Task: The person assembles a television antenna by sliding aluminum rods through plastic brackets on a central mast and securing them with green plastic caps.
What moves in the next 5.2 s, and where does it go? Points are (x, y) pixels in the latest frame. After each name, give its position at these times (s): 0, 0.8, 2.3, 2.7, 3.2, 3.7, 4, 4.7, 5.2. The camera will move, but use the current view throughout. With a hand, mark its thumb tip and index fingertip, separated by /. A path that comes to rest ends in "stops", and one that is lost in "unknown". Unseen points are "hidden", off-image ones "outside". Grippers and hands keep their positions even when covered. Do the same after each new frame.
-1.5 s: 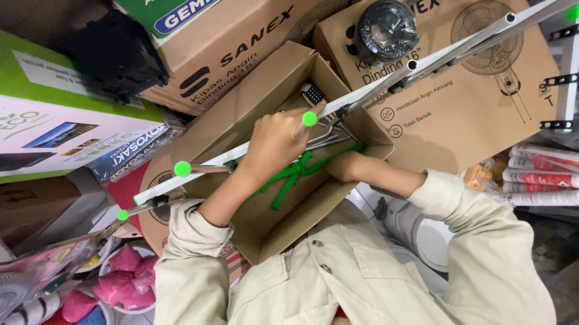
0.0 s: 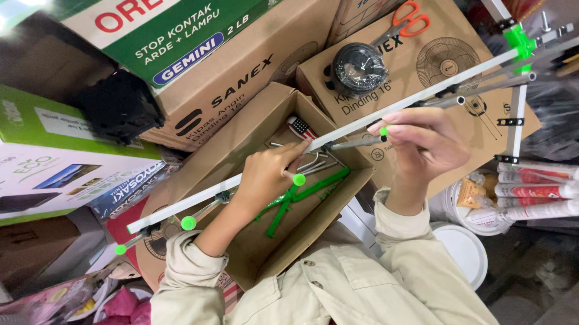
green plastic end cap: (384, 133) (383, 130) hidden hidden hidden (376, 128) (382, 126) (367, 96) (335, 36)
left hand: (298, 161)/(308, 142) (296, 161)/(309, 140) (289, 165)/(308, 136) (293, 164)/(308, 138) (286, 169)/(308, 137) (287, 169)/(309, 138) (286, 167)/(308, 139) (297, 154)/(303, 137) (302, 158)/(304, 128)
right hand: (391, 130)/(391, 129) (371, 139)/(384, 130) (363, 129)/(380, 125) (367, 128)/(378, 127) (369, 128)/(384, 123) (367, 127)/(386, 119) (414, 129)/(415, 122) (351, 121)/(344, 113) (375, 127)/(372, 112)

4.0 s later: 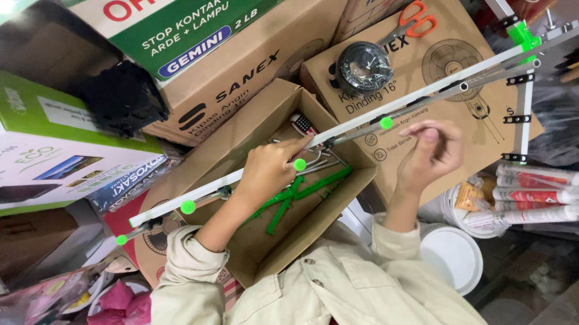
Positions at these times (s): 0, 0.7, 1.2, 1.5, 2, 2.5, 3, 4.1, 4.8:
aluminum TV antenna: (327, 135) (324, 130) (341, 131) (346, 135) (348, 152) (350, 157) (354, 162) (336, 137) (330, 142)
green plastic end cap: (386, 123) (372, 92) (341, 29) (361, 18) (343, 20) (329, 33) (321, 96) hidden hidden
left hand: (289, 163)/(311, 135) (300, 150)/(306, 132) (305, 153)/(308, 123) (312, 153)/(316, 121) (312, 160)/(313, 125) (310, 173)/(280, 161) (308, 188)/(279, 174) (293, 215)/(323, 229) (288, 164)/(282, 145)
right hand: (419, 126)/(420, 119) (354, 118)/(348, 109) (379, 123)/(376, 108) (385, 131)/(380, 117) (387, 153)/(390, 136) (388, 154)/(388, 141) (397, 151)/(393, 147) (371, 119)/(375, 121) (364, 121)/(366, 122)

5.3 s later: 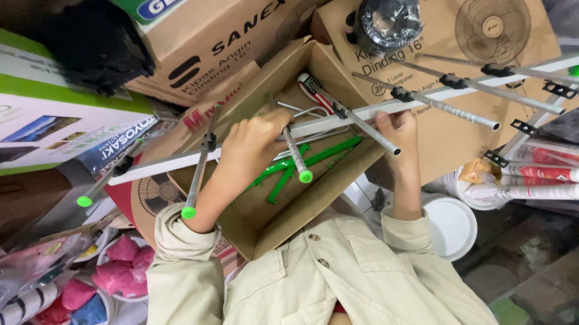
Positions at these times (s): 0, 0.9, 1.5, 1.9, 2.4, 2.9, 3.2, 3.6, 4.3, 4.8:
green plastic end cap: hidden hidden hidden hidden (400, 142) (381, 137) (378, 134) (376, 134) (370, 130) (374, 136)
right hand: (378, 113)/(376, 109) (333, 158)/(326, 154) (336, 166)/(335, 165) (318, 168)/(313, 164) (382, 140)/(398, 129) (368, 140)/(386, 138) (371, 132)/(385, 134) (362, 142)/(383, 133) (367, 126)/(382, 118) (361, 136)/(370, 124)

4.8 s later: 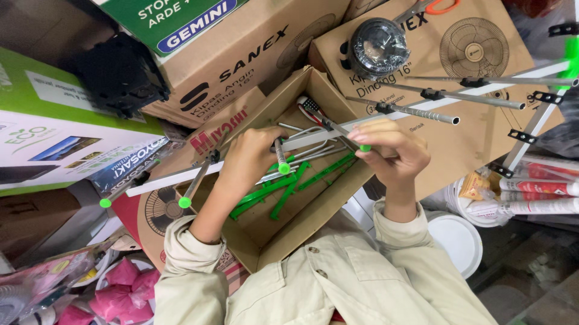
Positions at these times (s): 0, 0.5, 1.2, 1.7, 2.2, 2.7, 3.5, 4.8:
aluminum TV antenna: (330, 133) (330, 133) (330, 134) (331, 135) (330, 135) (333, 138) (355, 147) (321, 117)
green plastic end cap: (365, 148) (366, 149) (366, 150) (366, 151) (366, 151) (372, 164) (426, 231) (324, 200)
left hand: (287, 155)/(286, 137) (287, 155)/(286, 137) (286, 154)/(286, 137) (284, 155)/(286, 138) (284, 154)/(286, 138) (285, 159)/(286, 141) (288, 175)/(289, 161) (283, 143)/(255, 106)
right hand: (353, 148)/(362, 137) (349, 161)/(358, 132) (356, 155)/(358, 140) (355, 163)/(360, 141) (370, 162)/(368, 135) (386, 130)/(372, 127) (422, 133)/(410, 127) (376, 111)/(375, 89)

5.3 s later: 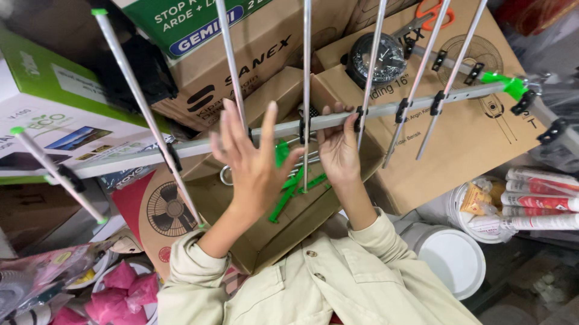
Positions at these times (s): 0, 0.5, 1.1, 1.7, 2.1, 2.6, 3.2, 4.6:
aluminum TV antenna: (305, 125) (315, 125) (309, 131) (307, 128) (331, 123) (313, 113) (250, 147) (226, 182)
green plastic end cap: hidden hidden (332, 12) outside hidden hidden hidden (197, 162)
left hand: (303, 148)/(272, 105) (328, 129)/(311, 85) (323, 133)/(308, 101) (325, 129)/(306, 107) (335, 173)/(320, 121) (360, 146)/(365, 108) (338, 134)/(322, 118) (289, 166)/(280, 157)
right hand: (356, 119)/(349, 108) (356, 121)/(332, 110) (417, 127)/(411, 129) (404, 121)/(417, 106) (427, 101)/(441, 84) (420, 100)/(436, 84) (367, 119)/(374, 107) (323, 161)/(325, 145)

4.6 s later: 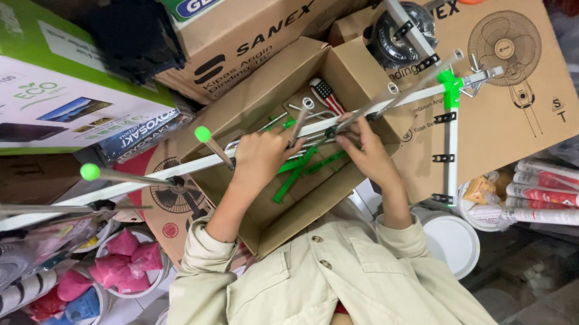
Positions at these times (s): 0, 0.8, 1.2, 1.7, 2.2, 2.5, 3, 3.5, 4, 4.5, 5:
aluminum TV antenna: (233, 156) (237, 158) (238, 156) (238, 157) (243, 157) (250, 158) (246, 164) stops
green plastic end cap: (203, 134) (205, 160) (210, 158) (210, 158) (219, 167) (231, 179) (254, 206) stops
green plastic end cap: hidden hidden hidden hidden hidden hidden (354, 165) (339, 169) (333, 166) hidden hidden
left hand: (302, 143)/(293, 133) (304, 149)/(302, 122) (304, 148)/(304, 120) (305, 148)/(302, 120) (307, 149)/(306, 120) (306, 151)/(308, 117) (306, 156)/(315, 120) (310, 152)/(316, 121) (311, 151)/(316, 121) (306, 156)/(316, 121) (304, 156)/(316, 121)
right hand: (338, 139)/(342, 122) (342, 168)/(339, 168) (338, 177)/(333, 176) (334, 177)/(333, 169) (333, 176)/(331, 172) (332, 169)/(326, 162) (352, 167)/(360, 159) (334, 173)/(341, 171) (333, 174)/(337, 168) (324, 170)/(332, 161) (319, 169)/(329, 163)

